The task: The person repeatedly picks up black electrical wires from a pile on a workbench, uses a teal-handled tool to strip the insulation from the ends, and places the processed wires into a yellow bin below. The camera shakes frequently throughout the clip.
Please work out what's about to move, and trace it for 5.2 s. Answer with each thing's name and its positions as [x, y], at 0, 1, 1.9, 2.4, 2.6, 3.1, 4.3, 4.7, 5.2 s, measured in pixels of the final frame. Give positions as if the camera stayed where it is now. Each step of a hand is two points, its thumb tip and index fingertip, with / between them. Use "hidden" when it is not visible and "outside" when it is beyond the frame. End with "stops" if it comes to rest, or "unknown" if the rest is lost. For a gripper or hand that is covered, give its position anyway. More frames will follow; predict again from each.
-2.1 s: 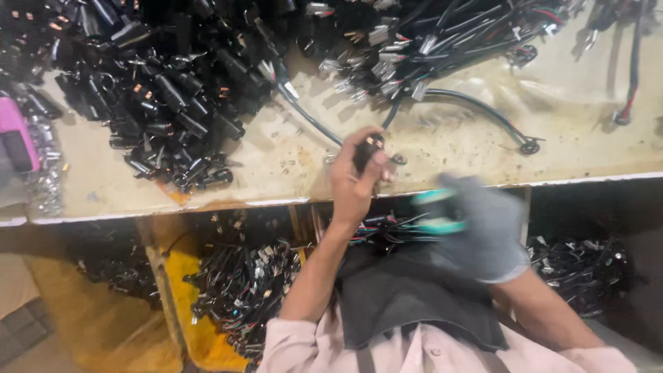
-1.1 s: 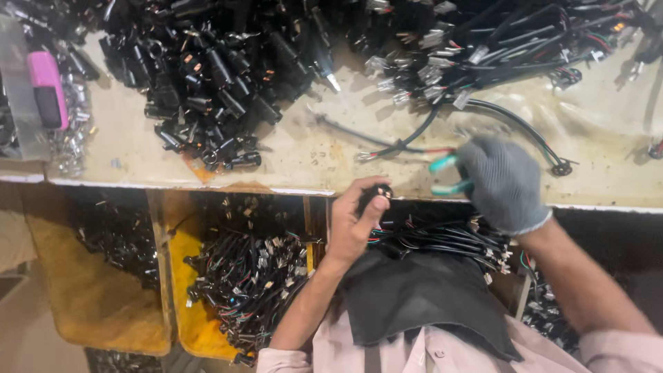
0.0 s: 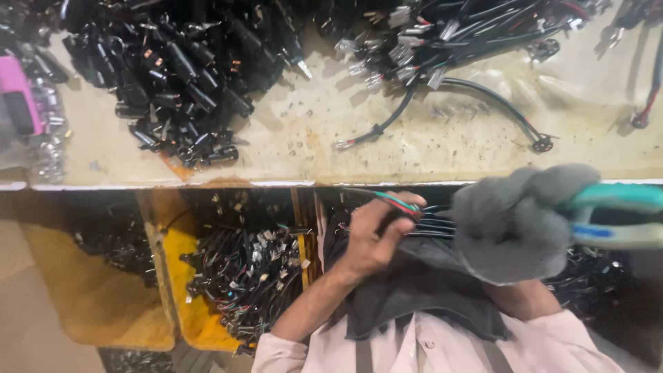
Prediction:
teal-handled pliers: [606, 214] [501, 163] [429, 252] [449, 241] [472, 236] [596, 86] [478, 158] [432, 196] [426, 234]
black cable with connector: [495, 97] [484, 106] [426, 136] [423, 151] [417, 143] [494, 214] hidden hidden hidden
black cable with connector: hidden hidden hidden hidden hidden hidden hidden [407, 133] [408, 156]
black ignition switch barrel: hidden [264, 135] [409, 210] [411, 224] [408, 227] hidden hidden hidden hidden
black ignition switch barrel: hidden hidden hidden hidden hidden hidden [288, 134] [362, 190] [393, 202]
left hand: [411, 222]/[411, 202] [295, 156]/[277, 133] [428, 220]/[434, 196] [425, 232]/[428, 205] [426, 238]/[426, 212] [409, 248]/[440, 211] [320, 137]/[296, 114] [377, 198]/[372, 171] [403, 204]/[409, 186]
right hand: [483, 211]/[479, 206] [499, 157]/[519, 146] [435, 237]/[436, 216] [448, 242]/[456, 215] [454, 249]/[461, 232] [546, 57]/[553, 54] [468, 149]/[481, 119] [456, 170]/[455, 164] [428, 208]/[422, 189]

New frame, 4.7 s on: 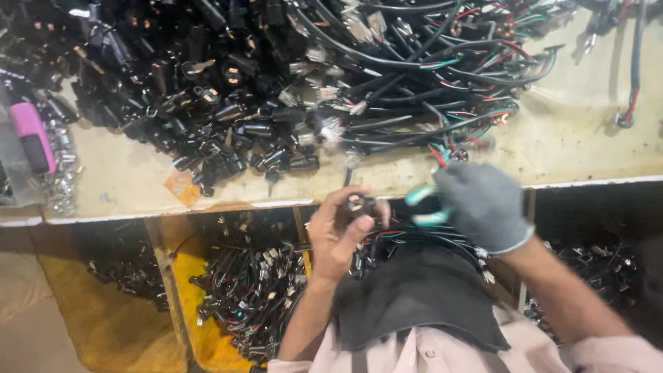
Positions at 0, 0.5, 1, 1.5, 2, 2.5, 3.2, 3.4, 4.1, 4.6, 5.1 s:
teal-handled pliers: [428, 207] [424, 245] [535, 198] [478, 246] [485, 192] [482, 134] [429, 146] [424, 145] [546, 198] [406, 113] [505, 169]
black cable with connector: [399, 147] [401, 170] [393, 175] [399, 175] [384, 173] [405, 203] hidden hidden hidden hidden hidden
black cable with connector: hidden hidden hidden hidden hidden hidden hidden [391, 135] [388, 162] [402, 218] hidden
black ignition switch barrel: [357, 206] [390, 215] [395, 223] [396, 215] [401, 215] hidden hidden hidden hidden hidden hidden
black ignition switch barrel: hidden hidden hidden hidden hidden hidden [302, 179] [377, 216] [386, 217] [456, 303] hidden
left hand: [373, 213]/[366, 188] [400, 217]/[405, 199] [411, 229]/[411, 206] [398, 214]/[410, 201] [393, 217]/[414, 195] [430, 256]/[455, 219] [319, 185]/[312, 162] [372, 227]/[379, 202] [401, 222]/[401, 204] [431, 299]/[452, 263] [292, 173]/[283, 151]
right hand: [449, 180]/[447, 174] [425, 219]/[418, 201] [480, 209]/[476, 213] [418, 218]/[430, 197] [443, 197]/[452, 187] [439, 139]/[445, 138] [431, 146]/[446, 135] [431, 156]/[442, 136] [463, 196]/[462, 203] [398, 125]/[407, 109] [487, 168]/[479, 137]

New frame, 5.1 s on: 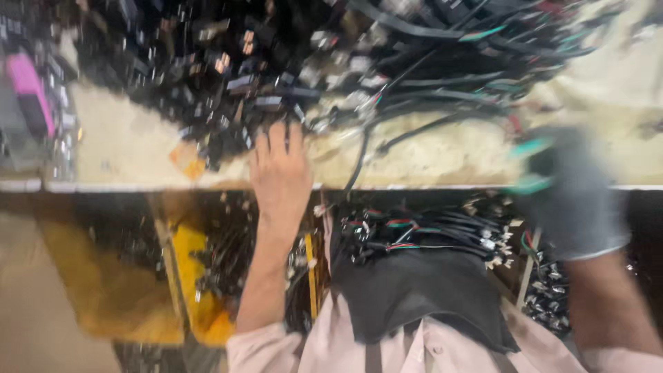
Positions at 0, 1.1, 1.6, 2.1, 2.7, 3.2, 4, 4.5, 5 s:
teal-handled pliers: [532, 166] [608, 254] [515, 159] [525, 132] [521, 216] [454, 259] [575, 183] [352, 167] [482, 135]
black cable with connector: [456, 109] [379, 188] [446, 226] hidden hidden hidden hidden hidden hidden
black cable with connector: hidden [476, 100] [456, 98] [450, 96] [425, 147] [367, 168] [361, 183] [461, 268] [458, 264]
black cable with connector: hidden hidden hidden hidden hidden hidden hidden [392, 81] [412, 82]
black ignition switch barrel: [278, 126] [420, 232] hidden hidden hidden hidden hidden hidden hidden
black ignition switch barrel: hidden hidden hidden hidden [391, 205] [400, 223] [403, 241] [387, 250] [377, 255]
left hand: [303, 152]/[296, 128] [429, 233]/[430, 218] [399, 242]/[407, 201] [292, 104]/[294, 81] [398, 228]/[413, 200] [415, 225]/[420, 207] [417, 249]/[421, 221] [374, 246]/[384, 224] [306, 147]/[305, 113]
right hand: [512, 164]/[509, 129] [514, 238]/[518, 242] [497, 158]/[507, 139] [503, 135]/[522, 115] [467, 225]/[476, 220] [424, 236]/[429, 229] [516, 207]/[495, 189] [355, 150]/[344, 141] [480, 129]/[475, 102]

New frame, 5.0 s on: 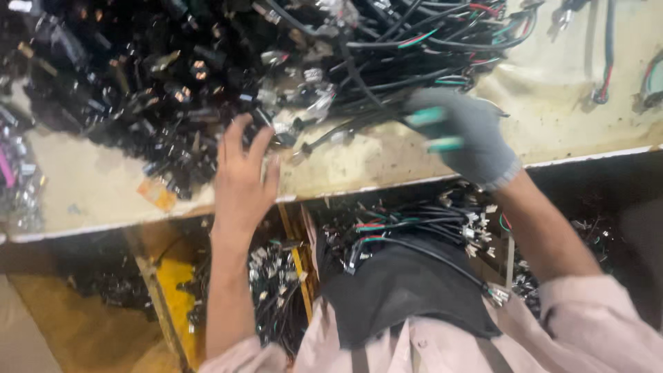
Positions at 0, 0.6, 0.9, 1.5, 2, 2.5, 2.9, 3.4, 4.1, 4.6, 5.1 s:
teal-handled pliers: [435, 130] [451, 121] [409, 263] [498, 142] [459, 156] [493, 125] [470, 163] [407, 231] [416, 133] [438, 108] [424, 257]
black cable with connector: [363, 88] [393, 73] [364, 127] [387, 149] hidden hidden hidden hidden hidden hidden hidden
black cable with connector: hidden hidden hidden hidden [415, 116] [415, 112] [368, 133] [319, 189] [421, 218] hidden hidden
black cable with connector: hidden hidden hidden hidden hidden hidden hidden [320, 136] [320, 136] [332, 133] [327, 173]
black ignition switch barrel: [257, 130] [354, 202] [369, 220] [401, 238] hidden hidden hidden hidden hidden hidden hidden
black ignition switch barrel: hidden hidden hidden hidden hidden [271, 155] [375, 220] [375, 223] hidden hidden hidden
black ignition switch barrel: hidden hidden hidden hidden hidden hidden hidden [254, 130] [254, 130] [311, 185] [374, 213]
left hand: [274, 163]/[268, 130] [360, 208]/[354, 174] [388, 220]/[391, 199] [420, 255]/[415, 214] [252, 158]/[258, 132] [282, 163]/[276, 145] [391, 240]/[394, 214] [384, 225]/[388, 208] [371, 252]/[373, 207] [318, 192]/[316, 168] [386, 211]/[395, 201]
right hand: [433, 124]/[423, 100] [421, 141]/[420, 131] [406, 235]/[400, 221] [472, 182]/[469, 172] [474, 143]/[480, 138] [478, 132]/[493, 118] [445, 166]/[449, 165] [394, 231]/[391, 218] [406, 146]/[401, 135] [399, 150]/[399, 136] [404, 224]/[402, 213]

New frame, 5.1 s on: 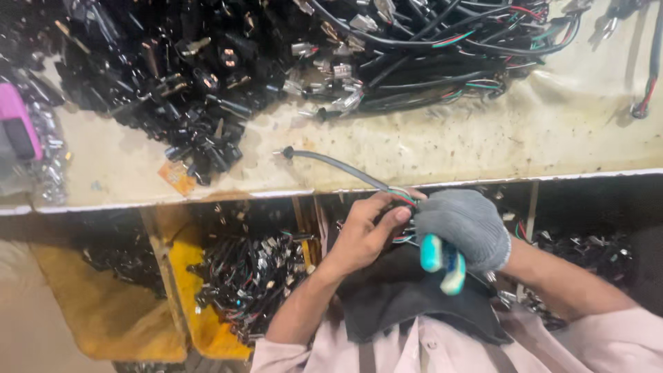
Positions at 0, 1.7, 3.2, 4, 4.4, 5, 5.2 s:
teal-handled pliers: [441, 261] [410, 155] [462, 154] [437, 174] [501, 173] [575, 228] [531, 158]
black cable with connector: hidden [403, 139] [406, 136] [383, 159] [381, 156] [357, 195] [384, 208]
black ignition switch barrel: hidden hidden hidden [307, 123] [385, 218] [401, 234] hidden
left hand: [405, 211]/[414, 202] [347, 186]/[359, 167] [253, 115]/[262, 85] [313, 143]/[310, 119] [377, 203]/[388, 190] [411, 240]/[411, 219] [420, 257]/[430, 237]
right hand: [423, 226]/[421, 216] [433, 149]/[432, 132] [478, 156]/[487, 129] [456, 182]/[454, 156] [445, 193]/[453, 162] [483, 232]/[493, 232] [482, 181]/[491, 178]

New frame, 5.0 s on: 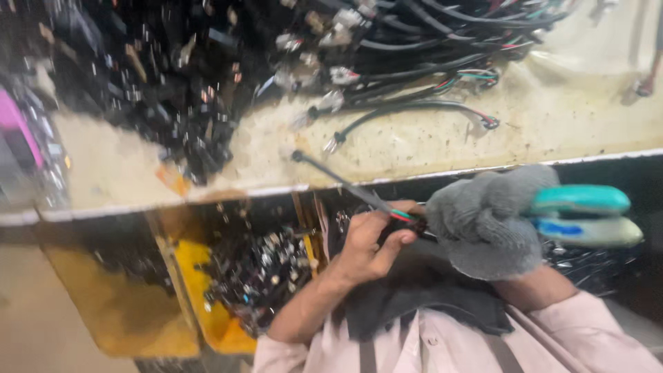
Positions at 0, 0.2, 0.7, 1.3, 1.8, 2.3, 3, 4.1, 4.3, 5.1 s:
teal-handled pliers: [575, 214] [529, 143] [461, 140] [447, 176] [451, 134] [462, 99] [491, 174] [478, 141] [498, 150] [608, 112]
black cable with connector: [352, 189] [382, 200] hidden hidden hidden hidden hidden hidden hidden hidden
black cable with connector: [412, 106] [412, 106] [407, 113] [342, 173] [423, 196] hidden hidden hidden hidden hidden
black cable with connector: hidden hidden hidden hidden hidden [402, 98] [390, 138] hidden hidden hidden
black cable with connector: hidden hidden hidden hidden hidden hidden hidden [414, 133] [418, 134] [442, 160]
black ignition switch barrel: hidden hidden [250, 117] [398, 206] hidden hidden hidden hidden hidden hidden
black ignition switch barrel: hidden hidden hidden [247, 108] [247, 108] [278, 143] [400, 191] hidden hidden hidden
black ignition switch barrel: hidden hidden hidden hidden hidden hidden hidden hidden [242, 57] [329, 136]
left hand: [409, 231]/[409, 210] [421, 248]/[430, 227] [265, 111]/[259, 95] [408, 210]/[402, 186] [389, 235]/[401, 189] [289, 160]/[286, 129] [411, 193]/[415, 180] [263, 82]/[258, 48] [247, 80]/[249, 50] [319, 150]/[333, 127]
right hand: [479, 222]/[491, 221] [479, 169]/[489, 165] [481, 143]/[482, 122] [420, 202]/[419, 184] [448, 115]/[443, 97] [462, 118]/[476, 96] [444, 183]/[438, 177] [493, 147]/[480, 123] [504, 137]/[502, 120] [532, 141]/[545, 133]

